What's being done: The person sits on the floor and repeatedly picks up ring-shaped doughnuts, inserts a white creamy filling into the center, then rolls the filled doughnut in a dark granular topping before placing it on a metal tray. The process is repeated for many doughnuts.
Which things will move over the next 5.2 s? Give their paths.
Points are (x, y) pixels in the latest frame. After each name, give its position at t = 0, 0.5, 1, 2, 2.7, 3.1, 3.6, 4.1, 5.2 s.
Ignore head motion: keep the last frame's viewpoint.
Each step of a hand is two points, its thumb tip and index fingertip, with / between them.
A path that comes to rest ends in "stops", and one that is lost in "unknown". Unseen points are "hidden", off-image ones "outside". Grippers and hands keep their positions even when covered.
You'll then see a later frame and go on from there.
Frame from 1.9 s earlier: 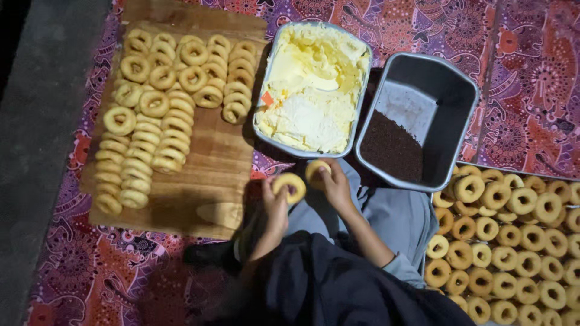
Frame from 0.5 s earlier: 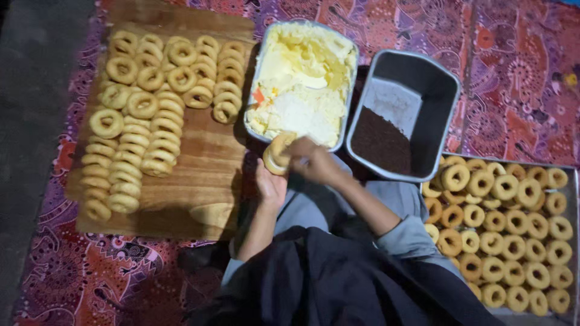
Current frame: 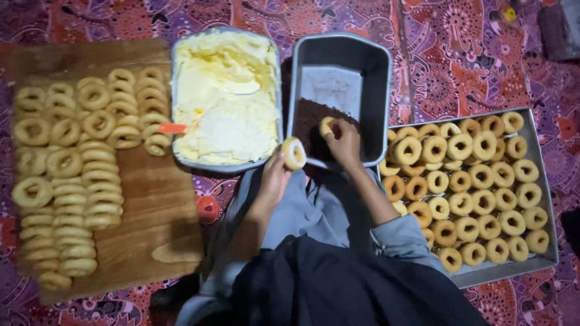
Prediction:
ring doughnut: (294, 153) (320, 126) (352, 130) hidden hidden hidden hidden hidden hidden
ring doughnut: (327, 128) (346, 130) (357, 128) (505, 143) (503, 140) stops
ring doughnut: (93, 96) (93, 96) (93, 96) (93, 96) (94, 90) (80, 114) (221, 196) (202, 181) (203, 177)
ring doughnut: (99, 123) (99, 123) (99, 123) (99, 123) (85, 97) (90, 114) (239, 172) (195, 143) (196, 163)
left hand: (283, 152)/(291, 146) (312, 122)/(318, 119) (335, 131)/(339, 128) (170, 192)/(165, 192) (92, 98)/(69, 108) (95, 116)/(78, 126) (219, 194)/(216, 190) (179, 181)/(195, 170) (189, 184)/(197, 169)
right hand: (322, 138)/(325, 130) (360, 131)/(359, 120) (375, 128)/(372, 125) (518, 145)/(521, 153) (459, 173)/(461, 176) (388, 139)/(389, 135) (243, 174)/(241, 164) (205, 161)/(196, 152) (210, 177)/(200, 170)

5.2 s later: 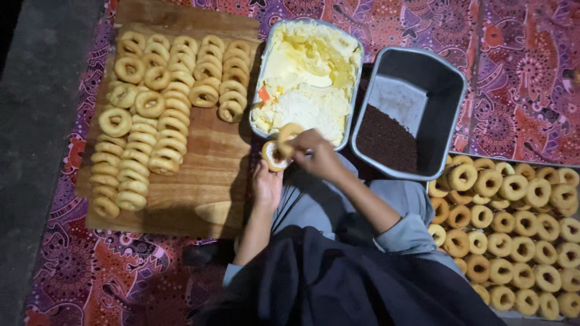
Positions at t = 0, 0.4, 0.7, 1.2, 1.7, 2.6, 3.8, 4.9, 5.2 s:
ring doughnut: (275, 156) (306, 153) (372, 140) (383, 134) (438, 152) hidden hidden hidden hidden
ring doughnut: (290, 139) (321, 147) (394, 147) (415, 136) (446, 153) outside hidden hidden hidden
ring doughnut: (167, 156) (167, 156) (167, 156) (167, 156) (167, 156) (167, 156) hidden (276, 157) (277, 156)
ring doughnut: (164, 165) (164, 165) (164, 165) (164, 165) (164, 165) (164, 165) (221, 172) (282, 134) (282, 137)
left hand: (263, 158)/(271, 147) (296, 155)/(305, 145) (367, 142)/(364, 137) (372, 131)/(380, 131) (408, 144)/(410, 140) (343, 180)/(340, 164) (218, 178)/(204, 182) (257, 152)/(273, 143) (264, 151)/(277, 143)
right hand: (293, 156)/(287, 146) (335, 158)/(331, 148) (397, 146)/(397, 138) (419, 145)/(420, 135) (460, 160)/(452, 156) outside (340, 181)/(339, 172) (292, 145)/(288, 135) (293, 143)/(290, 134)

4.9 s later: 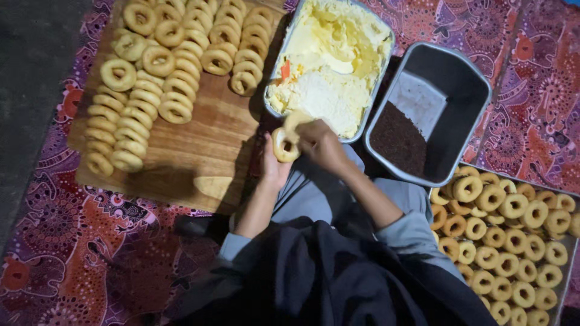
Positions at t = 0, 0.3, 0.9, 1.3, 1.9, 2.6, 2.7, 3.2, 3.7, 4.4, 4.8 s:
ring doughnut: (285, 147) (286, 146) (287, 140) (300, 144) (373, 149) (406, 135) (415, 139) hidden hidden hidden hidden
ring doughnut: (297, 125) (298, 128) (308, 126) (319, 119) (405, 143) (430, 135) (420, 135) (453, 215) (446, 213) (451, 218) (451, 218)
ring doughnut: (175, 112) (175, 112) (175, 112) (175, 112) (175, 112) (175, 112) (175, 112) (175, 112) (175, 112) (167, 123) (170, 109)
left hand: (266, 138)/(283, 131) (273, 139)/(287, 131) (275, 142)/(284, 130) (281, 144)/(293, 134) (362, 143)/(368, 141) (396, 133)/(407, 130) (401, 135)/(412, 130) (360, 177)/(363, 169) (324, 173)/(319, 154) (185, 112)/(160, 118) (186, 111)/(163, 106)
right hand: (306, 138)/(303, 126) (307, 136)/(306, 126) (306, 151)/(300, 142) (326, 135)/(323, 124) (398, 150)/(404, 145) (436, 150)/(446, 137) (438, 145)/(445, 135) (460, 219)/(459, 210) (458, 217)/(465, 219) (401, 169)/(414, 163) (379, 178)/(388, 170)

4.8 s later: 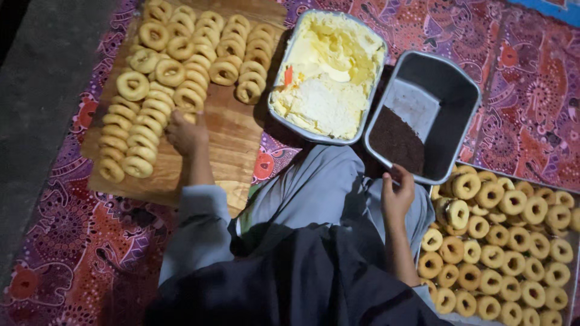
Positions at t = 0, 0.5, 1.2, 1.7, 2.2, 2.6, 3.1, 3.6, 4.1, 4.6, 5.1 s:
ring doughnut: (186, 107) (310, 182) (280, 150) (279, 151) (288, 143) (335, 152) (388, 133) (393, 137) (479, 222) hidden hidden
ring doughnut: (185, 117) (321, 169) (297, 112) (285, 136) (308, 131) (391, 132) (421, 158) (411, 132) (490, 223) (472, 219) (473, 224)
left hand: (200, 118)/(178, 114) (314, 179)/(297, 169) (262, 143)/(278, 138) (265, 142)/(281, 133) (273, 143)/(288, 133) (327, 144)/(337, 140) (390, 137)/(387, 135) (393, 130)/(404, 129) (363, 146)/(360, 137) (186, 169)/(174, 174) (138, 156)/(123, 158)
right hand: (386, 175)/(393, 167) (328, 174)/(325, 168) (299, 124)/(299, 115) (298, 136)/(297, 126) (310, 151)/(307, 139) (386, 141)/(389, 136) (440, 159)/(435, 149) (434, 137)/(447, 127) (497, 232)/(497, 234) (484, 225)/(490, 232) (417, 165)/(427, 160)

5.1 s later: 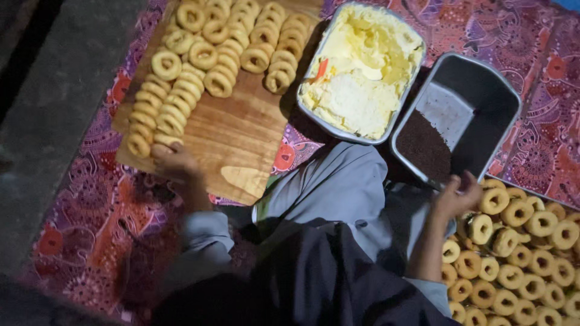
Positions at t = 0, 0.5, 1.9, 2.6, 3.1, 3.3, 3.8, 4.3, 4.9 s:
ring doughnut: (169, 132) hidden (320, 143) (393, 155) (425, 143) (433, 148) (551, 256) hidden hidden
ring doughnut: (167, 144) (256, 139) (348, 115) (433, 150) (459, 151) (462, 144) (562, 259) (529, 253) (530, 257)
ring doughnut: (175, 112) (175, 112) (175, 112) (175, 112) (175, 112) (175, 112) (175, 112) (175, 112) (236, 134)
ring doughnut: (171, 122) (171, 122) (171, 122) (171, 122) (171, 122) (171, 122) (171, 122) (171, 122) (193, 137)
left hand: (175, 137)/(161, 138) (251, 155)/(241, 140) (304, 135)/(320, 130) (393, 147)/(396, 145) (427, 139)/(431, 142) (436, 141)/(448, 142) (422, 147)/(423, 133) (221, 152)/(210, 149) (189, 139)/(174, 143)
right hand: (457, 178)/(469, 174) (335, 170)/(333, 159) (347, 136)/(348, 127) (428, 155)/(431, 151) (470, 160)/(470, 153) (480, 154)/(498, 144) (568, 254)/(564, 255) (540, 250)/(556, 272) (437, 166)/(446, 159)

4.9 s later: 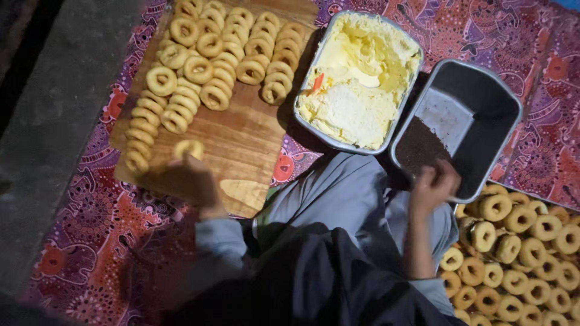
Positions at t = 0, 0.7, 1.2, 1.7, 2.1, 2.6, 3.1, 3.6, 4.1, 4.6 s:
ring doughnut: (230, 147) (304, 168) (312, 154) (311, 152) (371, 169) (407, 145) (442, 165) hidden hidden hidden
ring doughnut: (188, 150) (331, 140) (353, 121) (332, 138) (407, 156) (449, 167) (467, 167) outside (571, 274) (545, 263)
ring doughnut: (250, 72) (250, 72) (250, 72) (250, 72) (250, 72) (250, 72) (250, 72) (250, 72) (250, 72) (233, 101)
left hand: (184, 153)/(169, 158) (293, 155)/(303, 156) (294, 148)/(311, 143) (303, 150)/(316, 144) (367, 160)/(377, 160) (415, 150)/(412, 148) (446, 157)/(454, 160) (353, 161)/(353, 153) (249, 83)/(223, 68) (236, 99)/(228, 100)
right hand: (430, 171)/(439, 165) (328, 149)/(330, 135) (338, 139)/(339, 132) (341, 151)/(338, 140) (412, 161)/(416, 153) (462, 172)/(458, 159) (483, 173)/(484, 168) outside (578, 273)/outside (433, 165)/(437, 160)

